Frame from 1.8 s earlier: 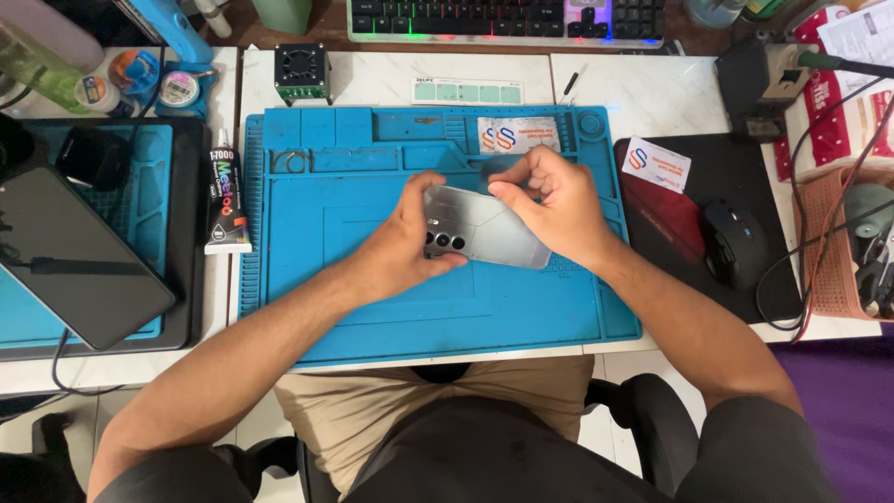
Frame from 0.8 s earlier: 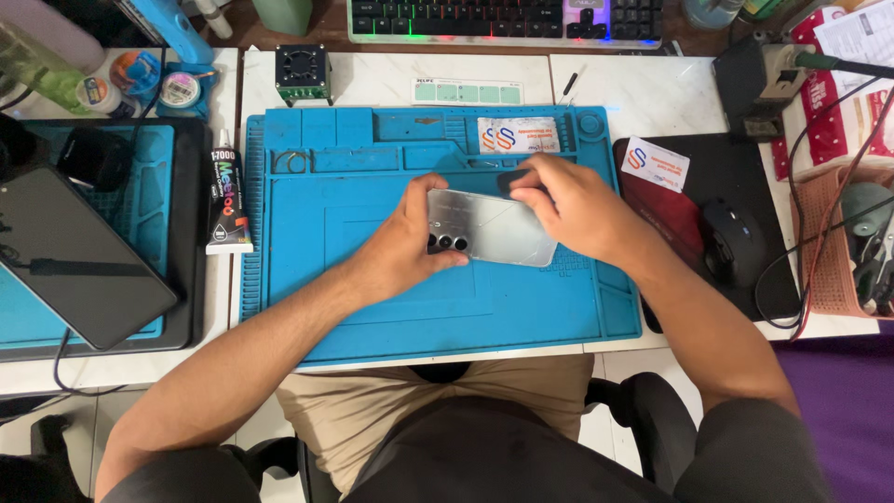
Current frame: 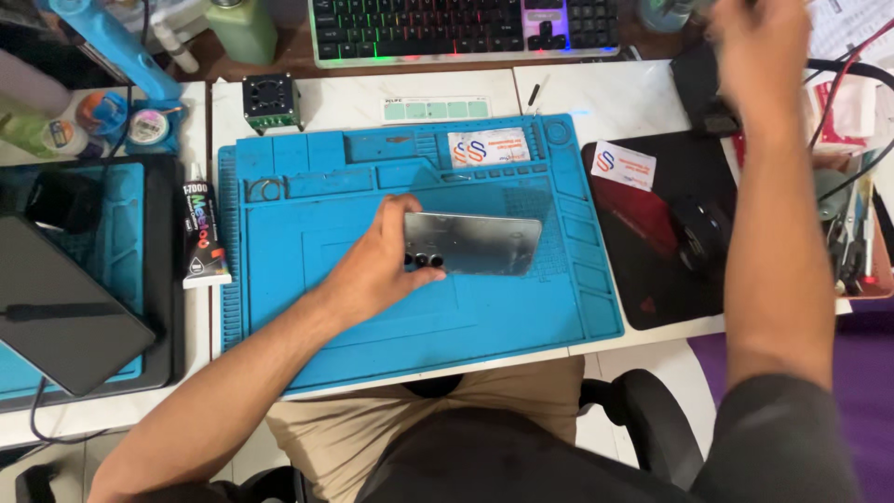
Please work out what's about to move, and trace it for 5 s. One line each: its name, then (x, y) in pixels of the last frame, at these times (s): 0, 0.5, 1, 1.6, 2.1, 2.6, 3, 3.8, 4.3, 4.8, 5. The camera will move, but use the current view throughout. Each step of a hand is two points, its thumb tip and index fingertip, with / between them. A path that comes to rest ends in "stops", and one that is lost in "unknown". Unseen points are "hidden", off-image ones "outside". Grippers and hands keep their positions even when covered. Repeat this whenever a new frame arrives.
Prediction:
thin metal pry card: hidden hidden (662, 16) (502, 193) (496, 196) (476, 193) (424, 193) (456, 186) (524, 184) (497, 183) (480, 179)

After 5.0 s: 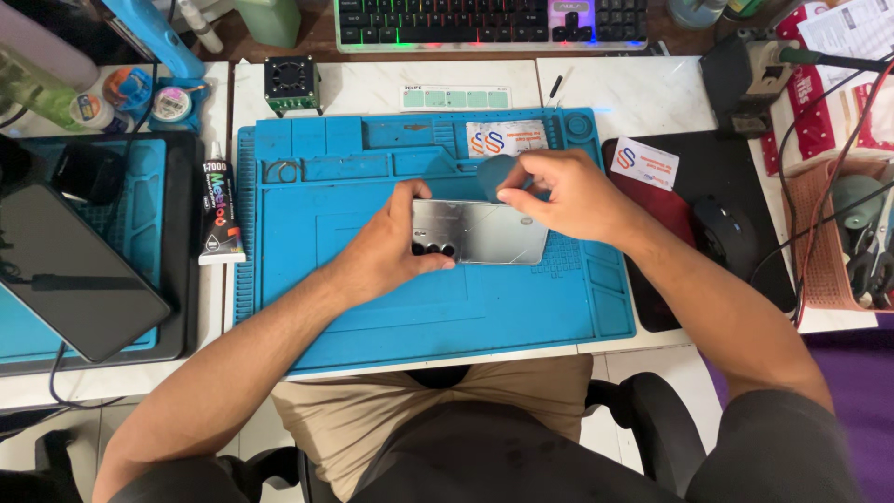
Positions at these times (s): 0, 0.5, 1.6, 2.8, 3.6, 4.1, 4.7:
silver smartphone: (478, 232) (480, 232) (470, 227) (471, 227) (465, 229) (462, 225) (458, 227)
thin metal pry card: (500, 176) (522, 176) (503, 173) (529, 182) (523, 184) (523, 183) (516, 180)
green spray can: (745, 6) (745, 6) (745, 6) (745, 6) (745, 6) (761, 91) (783, 206)
left hand: (450, 265)/(425, 196) (447, 262)/(426, 193) (460, 264)/(477, 200) (481, 270)/(503, 206) (505, 283)/(494, 201) stops
right hand: (507, 198)/(516, 193) (531, 202)/(535, 194) (508, 204)/(531, 191) (598, 121)/(588, 102) unknown

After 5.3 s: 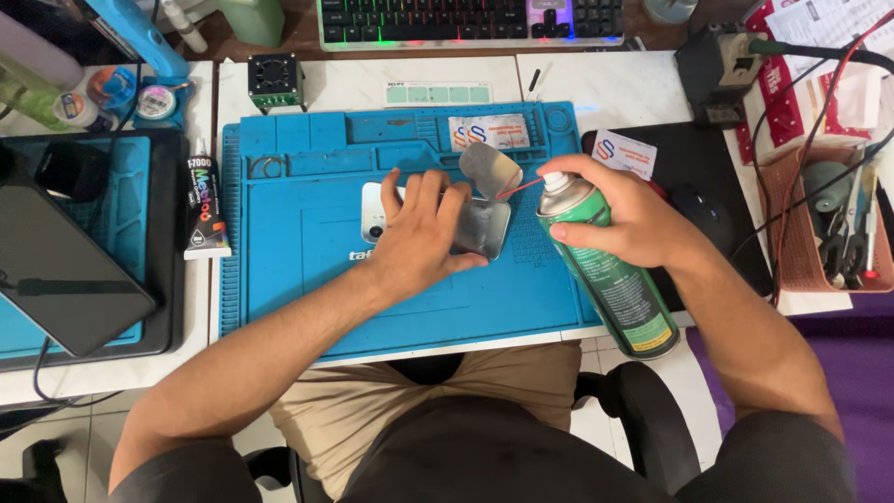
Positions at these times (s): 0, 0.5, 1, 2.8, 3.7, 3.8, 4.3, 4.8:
silver smartphone: (436, 221) (435, 221) (436, 222) (432, 223) (432, 219) (432, 219) (423, 219) (411, 214)
thin metal pry card: (490, 170) (490, 171) (490, 171) (486, 176) (513, 185) (510, 185) (504, 180) (497, 191)
green spray can: (609, 265) (614, 267) (615, 265) (696, 39) stops
left hand: (480, 268)/(467, 189) (479, 267)/(466, 187) (479, 268)/(466, 188) (477, 265)/(467, 192) (478, 267)/(471, 194) (478, 267)/(473, 196) (476, 265)/(472, 192) (469, 252)/(468, 181)
right hand: (558, 236)/(544, 177) (559, 235)/(546, 179) (559, 232)/(547, 178) (726, 11)/outside (516, 209)/(509, 194) (517, 209)/(509, 197) (505, 202)/(500, 195) (493, 218)/(495, 204)

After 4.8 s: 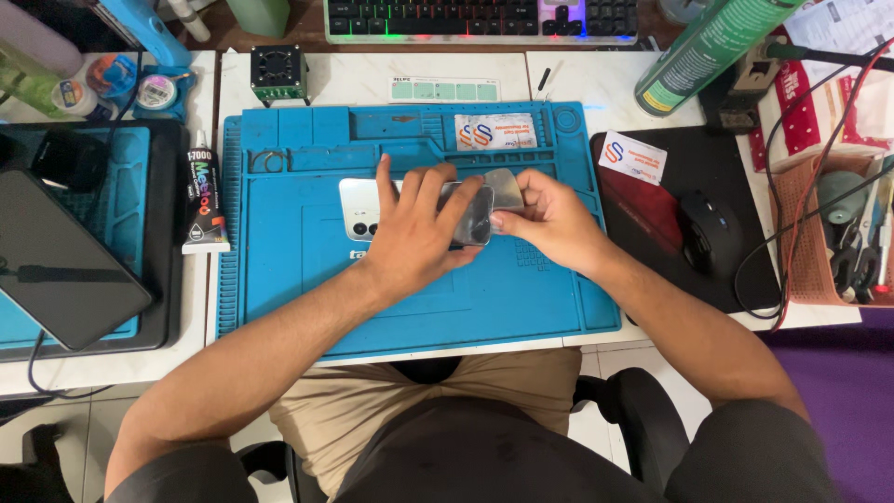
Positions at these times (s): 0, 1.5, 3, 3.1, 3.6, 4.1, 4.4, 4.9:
silver smartphone: (416, 212) (434, 195) (453, 183) (455, 179) (449, 166) (449, 162) (447, 167) (444, 170)
thin metal pry card: (504, 191) (526, 187) (511, 149) (508, 147) (515, 143) (511, 128) (482, 110) (477, 110)
left hand: (474, 253)/(475, 180) (480, 228)/(454, 165) (499, 198)/(465, 153) (497, 198)/(467, 151) (485, 195)/(472, 155) (485, 185)/(471, 149) (483, 178)/(462, 144) (483, 176)/(460, 147)
right hand: (499, 218)/(502, 204) (504, 210)/(504, 203) (495, 174)/(518, 141) (496, 171)/(517, 136) (502, 176)/(501, 143) (495, 162)/(499, 118) (482, 153)/(490, 100) outside

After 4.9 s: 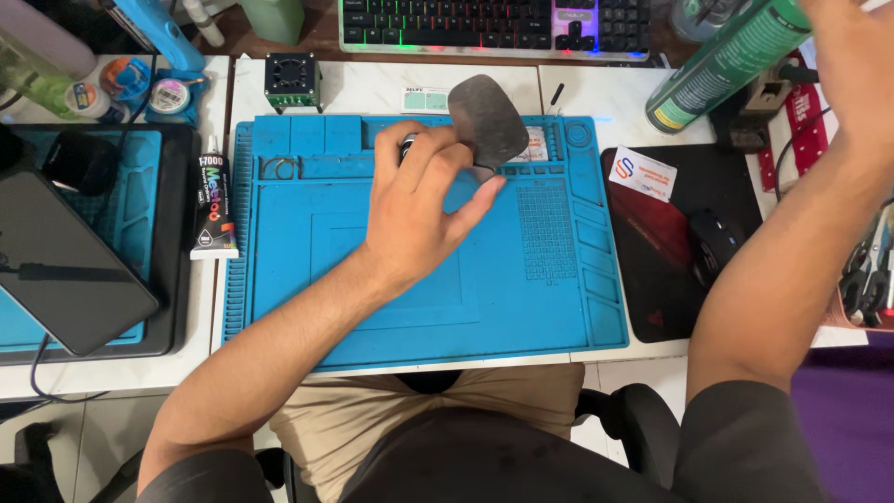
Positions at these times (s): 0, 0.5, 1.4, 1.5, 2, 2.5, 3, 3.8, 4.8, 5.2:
green spray can: (732, 59) (729, 55) (625, 217) (624, 217) (625, 220) (626, 221) (625, 223) hidden (730, 43) (730, 43)
right hand: (808, 3)/(825, 13) (763, 13)/outside (575, 218)/(557, 135) (574, 215)/(557, 136) (575, 221)/(560, 143) stops

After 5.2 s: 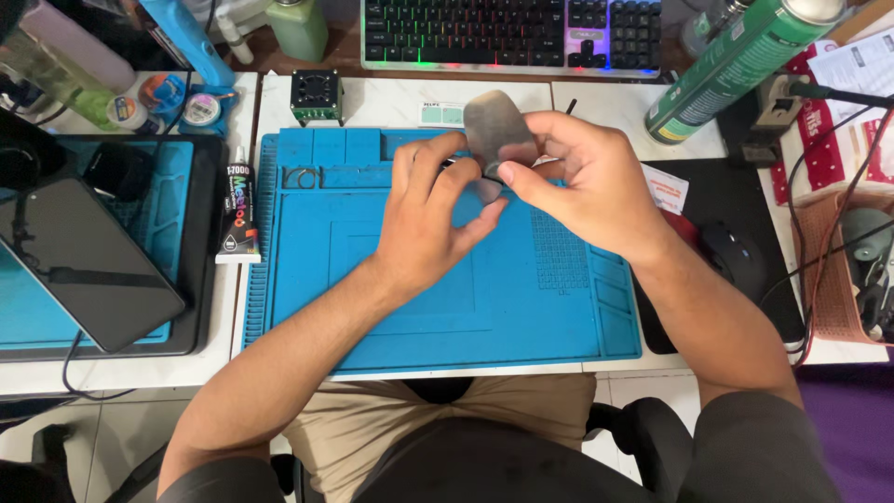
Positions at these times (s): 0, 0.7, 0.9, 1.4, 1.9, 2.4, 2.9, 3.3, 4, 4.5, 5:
thin metal pry card: (499, 131) (514, 158) (516, 167) (514, 170) (514, 169) (489, 157) (489, 159) (497, 165) (506, 167) (507, 174) (516, 173)
left hand: (499, 205)/(480, 164) (490, 205)/(467, 166) (487, 206)/(466, 162) (484, 207)/(463, 155) (480, 208)/(459, 152) (501, 197)/(442, 157) (490, 205)/(453, 147) (494, 209)/(455, 152) (489, 218)/(444, 156) stops
right hand: (508, 170)/(503, 131) (506, 191)/(510, 155) (502, 199)/(506, 159) (499, 202)/(502, 163) (496, 200)/(497, 160) (494, 194)/(507, 166) (491, 197)/(503, 173) (498, 206)/(507, 180) (492, 198)/(495, 146) (496, 202)/(495, 152) (505, 204)/(499, 168)

